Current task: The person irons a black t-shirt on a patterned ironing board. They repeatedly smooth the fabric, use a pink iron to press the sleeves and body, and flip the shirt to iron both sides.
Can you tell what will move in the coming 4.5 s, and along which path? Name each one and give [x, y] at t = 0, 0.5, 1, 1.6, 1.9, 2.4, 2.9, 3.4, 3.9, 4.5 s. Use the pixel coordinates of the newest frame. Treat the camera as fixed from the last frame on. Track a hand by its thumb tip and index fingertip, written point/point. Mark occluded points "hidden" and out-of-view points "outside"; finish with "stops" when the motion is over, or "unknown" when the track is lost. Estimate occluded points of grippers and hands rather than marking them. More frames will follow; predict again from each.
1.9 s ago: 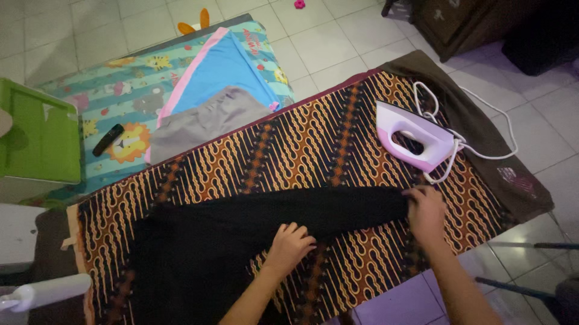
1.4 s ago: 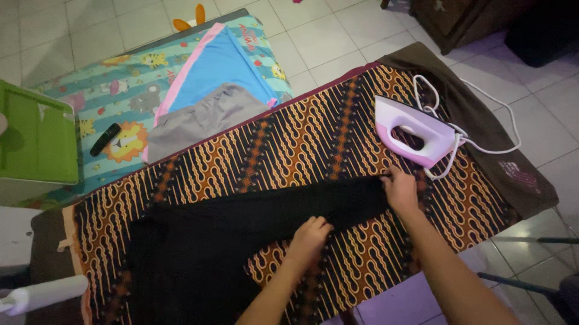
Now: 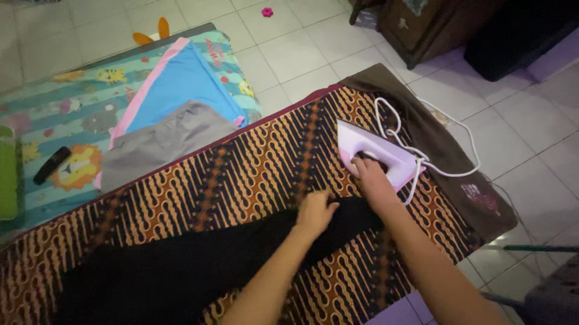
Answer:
black long-sleeved shirt: [176, 275] [172, 275] [172, 275] [172, 275] [172, 275] [172, 275] [172, 275] [166, 293] [145, 290] [208, 273]
pink and white iron: [375, 156] [404, 154] [340, 208] [336, 212] [322, 215] [311, 213] [290, 228] [266, 238] [286, 247] [334, 208]
left hand: [337, 204]/[331, 197] [368, 200]/[362, 187] [275, 223]/[271, 214] [260, 217]/[253, 211] [243, 221]/[234, 219] [219, 286]/[224, 263] [216, 307]/[221, 295] [213, 321]/[207, 318] [211, 227]/[209, 218] [231, 212]/[225, 210]
right hand: [359, 177]/[354, 162] [414, 153]/[420, 138] [349, 211]/[350, 203] [343, 214]/[345, 201] [330, 215]/[329, 203] [317, 213]/[322, 203] [296, 227]/[298, 217] [274, 237]/[274, 226] [298, 245]/[292, 241] [344, 208]/[344, 192]

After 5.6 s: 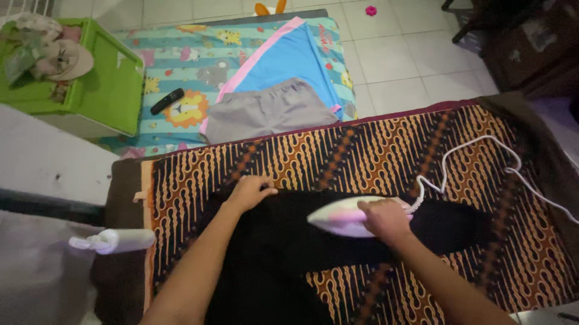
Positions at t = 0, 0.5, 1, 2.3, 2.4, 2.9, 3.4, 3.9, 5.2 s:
black long-sleeved shirt: [276, 244] [262, 244] [260, 246] [285, 243] stops
pink and white iron: [353, 218] [319, 226] [301, 214] [390, 226] [415, 219] [462, 228] [381, 245] [296, 201] [511, 171]
left hand: [276, 192]/[271, 187] [267, 185]/[263, 185] [258, 183]/[256, 178] [311, 222]/[319, 207] [326, 225]/[329, 205] [325, 225]/[326, 202] [284, 223]/[281, 202] [245, 230]/[239, 202] [288, 216]/[292, 194]
right hand: [361, 220]/[362, 210] [340, 222]/[337, 218] [321, 211]/[320, 205] [398, 223]/[395, 212] [421, 216]/[420, 207] [464, 227]/[465, 216] [386, 242]/[381, 235] [305, 189]/[306, 188] [477, 173]/[485, 163]

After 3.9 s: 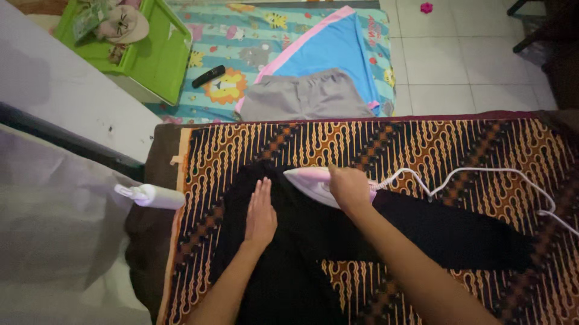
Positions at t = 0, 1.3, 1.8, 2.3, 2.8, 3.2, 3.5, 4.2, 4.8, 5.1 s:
black long-sleeved shirt: [294, 230] [294, 230] [312, 229] [318, 252] [319, 259] [342, 314] [386, 300] [307, 292] [317, 46] [303, 93]
pink and white iron: [324, 185] [556, 193] [537, 198] stops
left hand: [268, 208]/[266, 180] [312, 202]/[319, 181] [289, 195]/[291, 184] [337, 218]/[331, 198] [318, 205]/[318, 197] [372, 270]/[369, 230] [319, 274]/[313, 248] unknown
right hand: [333, 178]/[334, 177] [522, 192]/[533, 183] [475, 214]/[463, 198] [339, 205]/[338, 196] [371, 233]/[372, 207] [415, 229]/[408, 216] [538, 233]/[529, 220] [465, 302]/[455, 272] [521, 231]/[525, 217] outside

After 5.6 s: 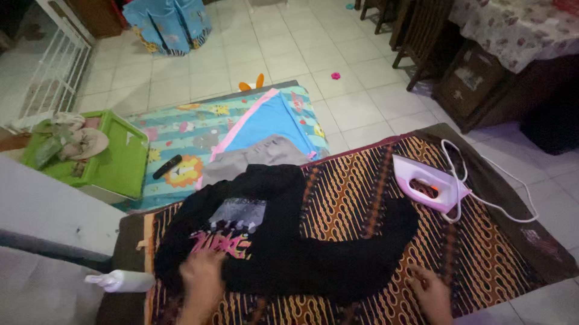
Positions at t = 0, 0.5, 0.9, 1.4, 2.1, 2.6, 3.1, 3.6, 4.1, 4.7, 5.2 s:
black long-sleeved shirt: [262, 239] [259, 245] [261, 245] [259, 246] [260, 251] [264, 253] [272, 250] [272, 250] [273, 249] [278, 245] [275, 241]
pink and white iron: [428, 185] [428, 185] [428, 185] [428, 185] [428, 185] [428, 185] [428, 185] [438, 187] [536, 252] [514, 284] [515, 279]
left hand: [214, 278]/[220, 256] [314, 306]/[307, 291] [277, 304]/[286, 289] [296, 306]/[296, 296] [307, 324]/[314, 310] [357, 287]/[360, 274] [367, 247]/[362, 244] [365, 245]/[360, 245] [438, 256]/[433, 244] [437, 256]/[436, 246] [436, 257]/[432, 249]
right hand: [408, 279]/[409, 264] [403, 233]/[418, 228] [441, 232]/[451, 232] [444, 252]/[458, 250] [460, 269]/[459, 254] [460, 257]/[463, 249] [450, 231]/[446, 225] [432, 202]/[431, 196] [545, 259]/[554, 250] [509, 298]/[515, 288] [500, 289]/[509, 282]

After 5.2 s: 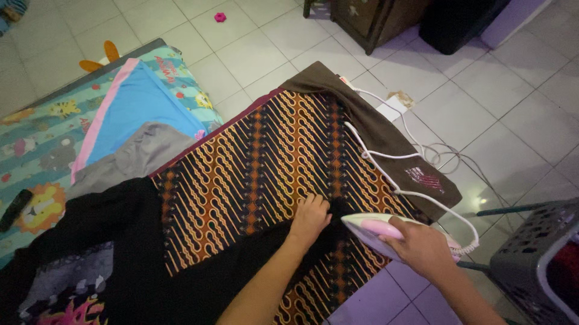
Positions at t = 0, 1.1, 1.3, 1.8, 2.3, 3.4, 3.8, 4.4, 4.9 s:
black long-sleeved shirt: [136, 275] [137, 272] [137, 271] [141, 277] [141, 277] [141, 277] [137, 287] [127, 289] [134, 291]
pink and white iron: [385, 236] [413, 209] [414, 216] [365, 222] [373, 206] [305, 256] [296, 234] [270, 261] [244, 269]
left hand: [330, 216]/[325, 209] [336, 205]/[336, 194] [340, 203]/[332, 191] [312, 209]/[306, 206] [286, 225]/[280, 221] [239, 243]/[235, 239] [220, 262]/[213, 251] [176, 259]/[172, 254] outside
right hand: [381, 239]/[391, 227] [415, 201]/[430, 195] [415, 208]/[428, 199] [362, 217]/[372, 205] [365, 204]/[378, 194] [308, 277]/[310, 256] [294, 246]/[295, 226] [273, 283]/[274, 261] [246, 285]/[245, 262]

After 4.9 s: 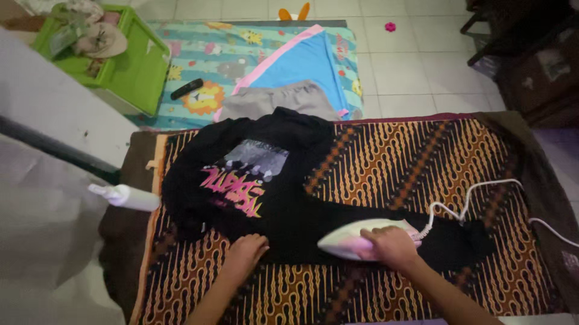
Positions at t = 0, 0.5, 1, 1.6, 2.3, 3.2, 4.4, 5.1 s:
pink and white iron: [362, 239] [339, 239] [326, 242] [330, 248] [425, 236] [507, 242] [465, 189] [465, 189]
left hand: [269, 249]/[264, 245] [269, 234]/[265, 232] [255, 241]/[262, 215] [257, 243]/[263, 216] [329, 228]/[334, 206] [324, 233]/[327, 204] [244, 237]/[205, 234] [239, 197]/[260, 202]
right hand: [359, 253]/[364, 234] [336, 247]/[341, 230] [318, 243]/[323, 225] [329, 252]/[326, 235] [425, 237]/[425, 222] [504, 246]/[511, 234] [325, 226]/[313, 220] [264, 268]/[248, 257]

